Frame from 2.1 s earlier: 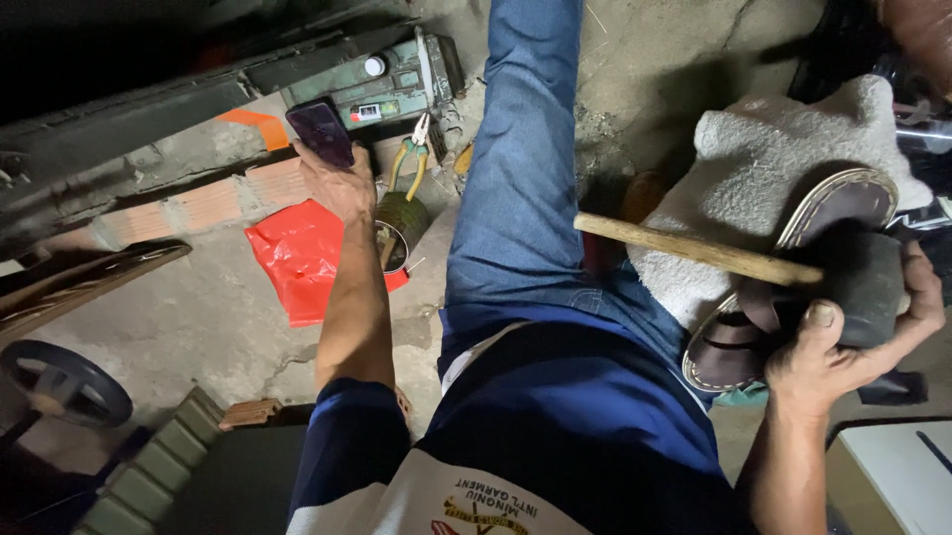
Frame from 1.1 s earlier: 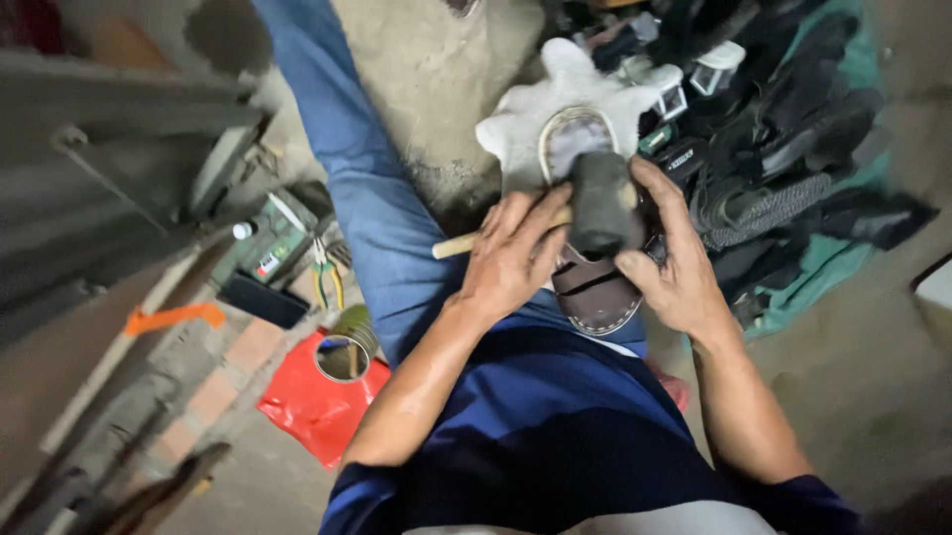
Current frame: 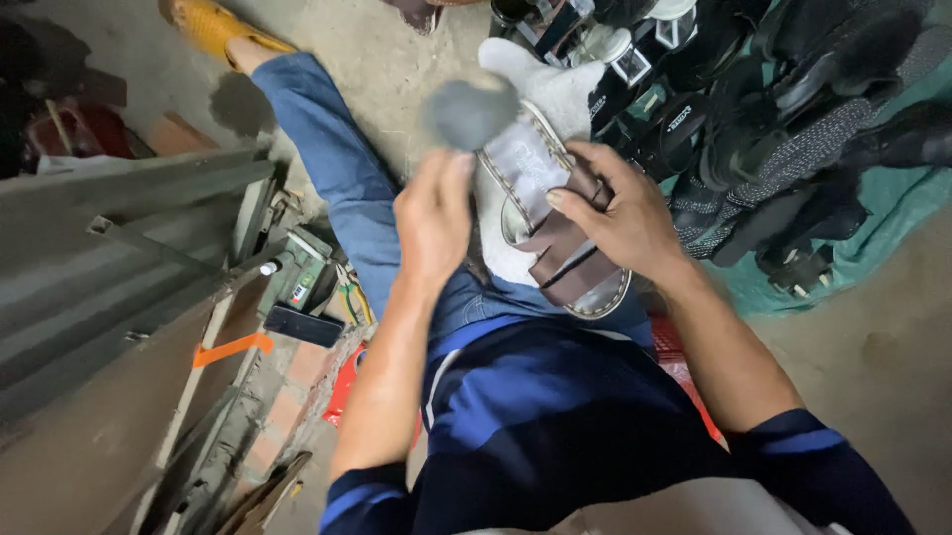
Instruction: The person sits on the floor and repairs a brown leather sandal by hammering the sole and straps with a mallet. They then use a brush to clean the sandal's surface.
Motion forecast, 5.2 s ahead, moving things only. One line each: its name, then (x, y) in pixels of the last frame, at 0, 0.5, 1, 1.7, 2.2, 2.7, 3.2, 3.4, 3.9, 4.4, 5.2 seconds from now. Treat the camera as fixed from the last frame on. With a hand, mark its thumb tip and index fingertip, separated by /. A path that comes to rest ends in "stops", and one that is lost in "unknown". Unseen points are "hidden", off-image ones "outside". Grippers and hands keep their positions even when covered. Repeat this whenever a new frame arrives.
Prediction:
rubber mallet with wooden handle: (464, 131) (438, 148) (443, 183) (445, 176) (472, 178) (489, 217) (551, 254) (573, 242) (691, 290) (377, 167) (463, 188)
brown leather strap sandal: (553, 213) (552, 189) (551, 171) (555, 130) (557, 98) (577, 99) (719, 95) (821, 127) outside (638, 77) (603, 139)
white towel: (535, 126) (535, 126) (535, 126) (535, 126) (535, 126) (535, 126) (535, 126) (526, 150) (546, 189) (534, 301) (534, 301)
left hand: (464, 159)/(468, 172) (436, 177)/(444, 208) (451, 217)/(461, 241) (441, 214)/(454, 229) (462, 212)/(455, 173) (476, 245)/(481, 226) (547, 278)/(539, 208) (548, 242)/(549, 222) (668, 310)/(678, 260) (383, 208)/(386, 248) (460, 219)/(456, 195)
right hand: (552, 197)/(567, 144) (561, 156)/(569, 117) (576, 142)/(580, 111) (562, 71)/(570, 71) (595, 26)/(612, 17) (628, 46)/(644, 41) (785, 63)/(785, 61) (898, 114)/(885, 104) outside (696, 60)/(712, 20) (681, 125)/(667, 118)

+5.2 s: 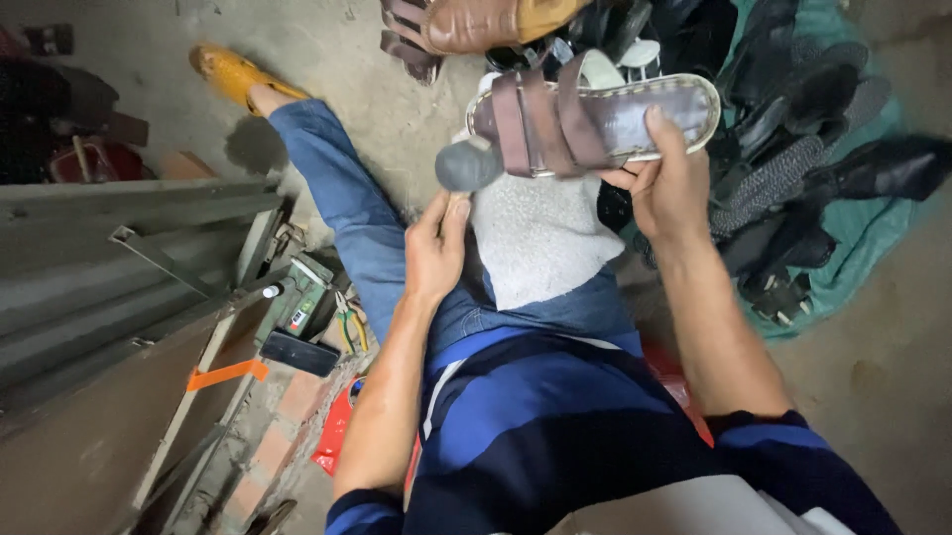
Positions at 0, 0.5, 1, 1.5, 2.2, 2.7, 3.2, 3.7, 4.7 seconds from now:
rubber mallet with wooden handle: (464, 175) (462, 182) (486, 190) (437, 186) (484, 225) (472, 240) (489, 227) (461, 213) (467, 224)
brown leather strap sandal: (589, 123) (581, 124) (552, 127) (535, 124) (512, 121) (488, 112) (482, 117) (507, 89) (588, 91)
left hand: (462, 203)/(457, 183) (462, 212)/(463, 232) (481, 213)/(468, 194) (439, 218)/(455, 225) (477, 252)/(481, 239) (463, 265)/(468, 279) (484, 253)/(478, 222) (457, 242)/(453, 264) (465, 247)/(469, 255)
right hand: (655, 103)/(643, 106) (647, 128)/(637, 125) (619, 172)/(623, 161) (561, 174)/(568, 165) (539, 188)/(568, 206) (516, 175)/(550, 198) (474, 26)/(477, 17) (528, 33)/(527, 21) (642, 41)/(635, 35)

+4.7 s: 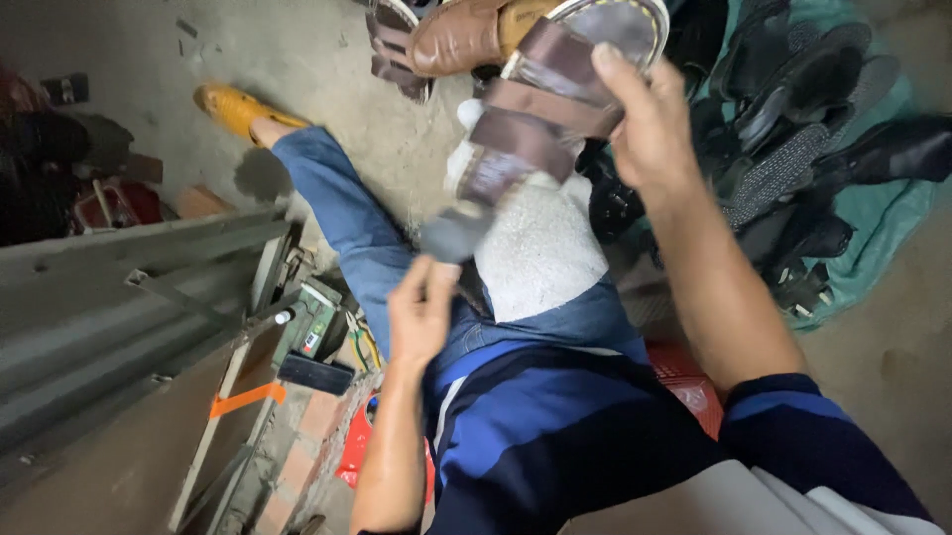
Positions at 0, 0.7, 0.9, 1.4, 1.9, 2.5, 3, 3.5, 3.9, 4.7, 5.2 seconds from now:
rubber mallet with wooden handle: (449, 245) (486, 212) (449, 241) (431, 229) (456, 197) (385, 182) (372, 184) (369, 198) (337, 193) (467, 207) (498, 210)
brown leather strap sandal: (553, 107) (492, 161) (504, 168) (520, 186) (505, 177) (492, 173) (500, 165) (507, 172) (474, 157) (559, 204) (557, 206)
left hand: (449, 268)/(454, 275) (471, 241)/(468, 205) (437, 275)/(449, 275) (424, 263)/(433, 274) (447, 226)/(449, 209) (373, 207)/(392, 213) (360, 206)/(381, 194) (369, 214)/(393, 197) (326, 224)/(359, 226) (448, 241)/(459, 226) (482, 244)/(472, 210)
right hand: (599, 55)/(595, 48) (540, 194)/(533, 163) (554, 197)/(550, 167) (585, 208)/(581, 179) (508, 211)/(502, 143) (483, 175)/(474, 155) (489, 174)/(485, 150) (490, 185)/(498, 166) (465, 172)/(469, 136) (562, 226)/(575, 187) (580, 226)/(588, 194)

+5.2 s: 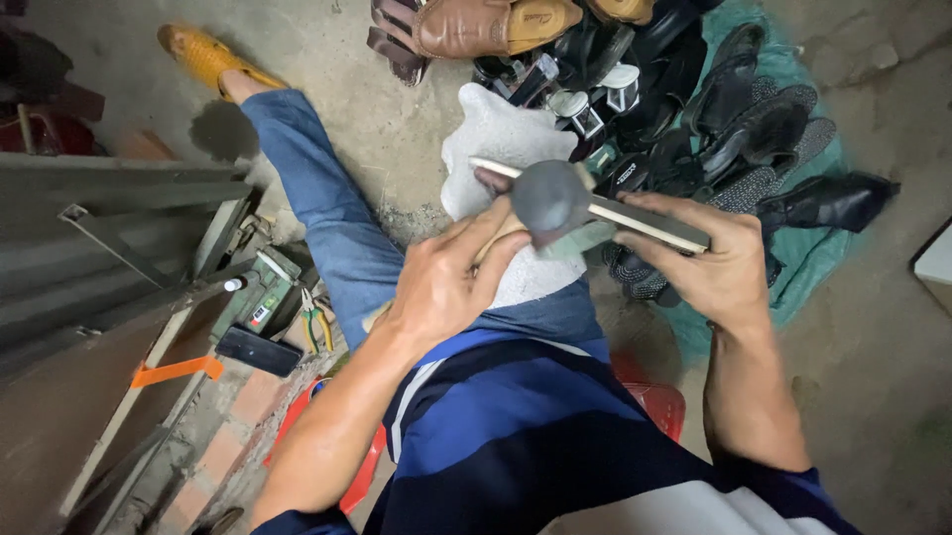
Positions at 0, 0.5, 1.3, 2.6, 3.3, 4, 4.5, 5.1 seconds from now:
rubber mallet with wooden handle: (541, 207) (490, 189) (436, 160) (453, 171) (436, 180) (420, 210) (448, 214) (414, 192)
brown leather strap sandal: (595, 211) (602, 202) (601, 201) (582, 186) (551, 182) (560, 185) (564, 180) (548, 164)
left hand: (521, 239)/(514, 203) (466, 231)/(474, 227) (427, 194)/(427, 239) (443, 191)/(455, 193) (425, 201)/(454, 222) (410, 230)/(430, 223) (478, 242)/(472, 236) (446, 221)/(437, 207)
right hand: (614, 234)/(629, 203) (632, 229)/(645, 199) (652, 234)/(651, 200) (639, 211)/(630, 199) (598, 231)/(585, 229) (540, 241)/(511, 267) (508, 279)/(503, 306) (624, 148)/(610, 127)

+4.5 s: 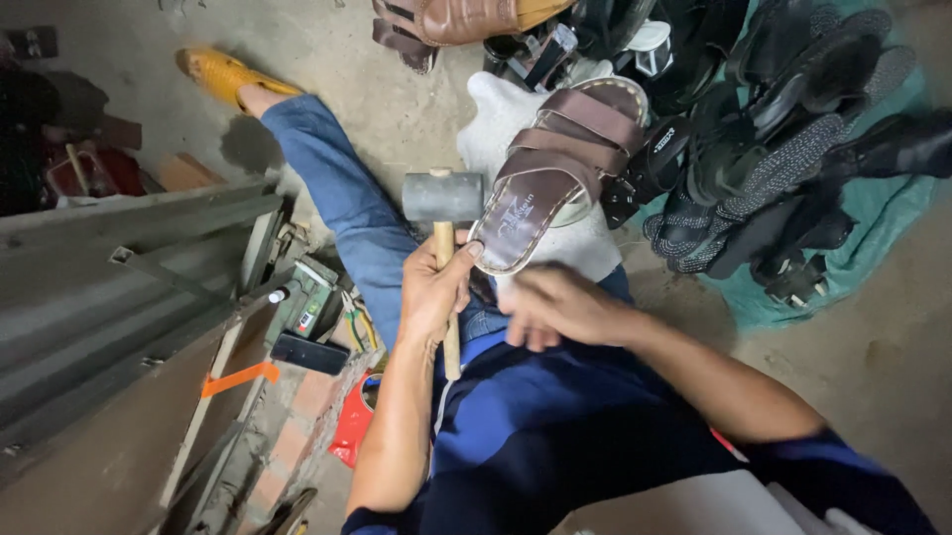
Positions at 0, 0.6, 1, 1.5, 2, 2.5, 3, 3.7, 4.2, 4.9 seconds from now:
rubber mallet with wooden handle: (443, 220) (404, 202) (489, 222) (478, 189) (463, 185) (418, 184) (388, 164) (438, 175) (397, 224) (448, 228)
brown leather strap sandal: (562, 171) (541, 158) (561, 178) (553, 188) (578, 190) (530, 181) (527, 175) (527, 170) (516, 186) (616, 242)
left hand: (476, 246)/(471, 240) (440, 228)/(431, 214) (480, 247)/(480, 256) (471, 228)/(466, 235) (461, 221)/(454, 211) (426, 220)/(421, 242) (392, 203)/(420, 202) (430, 209)/(444, 193) (389, 282)/(394, 310) (444, 281)/(458, 313)
right hand: (507, 286)/(506, 312) (622, 133)/(605, 111) (609, 187)/(594, 164) (631, 196)/(617, 172) (658, 213)/(646, 175) (515, 196)/(530, 175) (512, 184)/(529, 178) (528, 190)/(527, 159) (501, 201)/(502, 161) (637, 269)/(655, 220)

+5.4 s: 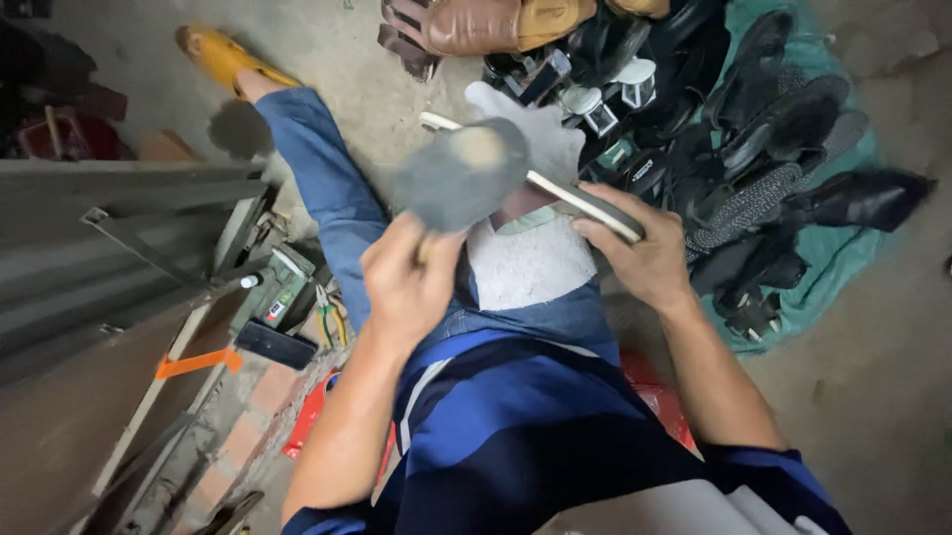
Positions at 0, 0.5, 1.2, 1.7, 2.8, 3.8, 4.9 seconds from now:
rubber mallet with wooden handle: (457, 186) (505, 200) (426, 200) (437, 176) (430, 166) (469, 101) (475, 190)
brown leather strap sandal: (538, 187) (546, 191) (552, 194) (533, 187) (553, 193) (558, 189) (552, 182)
left hand: (456, 224)/(426, 267) (487, 234)/(478, 195) (416, 243)/(416, 228) (434, 217)/(424, 237) (423, 189)/(432, 170) (460, 144)/(463, 118) (468, 224)/(458, 194)
right hand: (574, 223)/(585, 187) (583, 226)/(585, 189) (598, 229)/(587, 188) (568, 210)/(535, 156) (593, 212)/(558, 132) (585, 187)/(553, 119) (586, 161)/(592, 116)

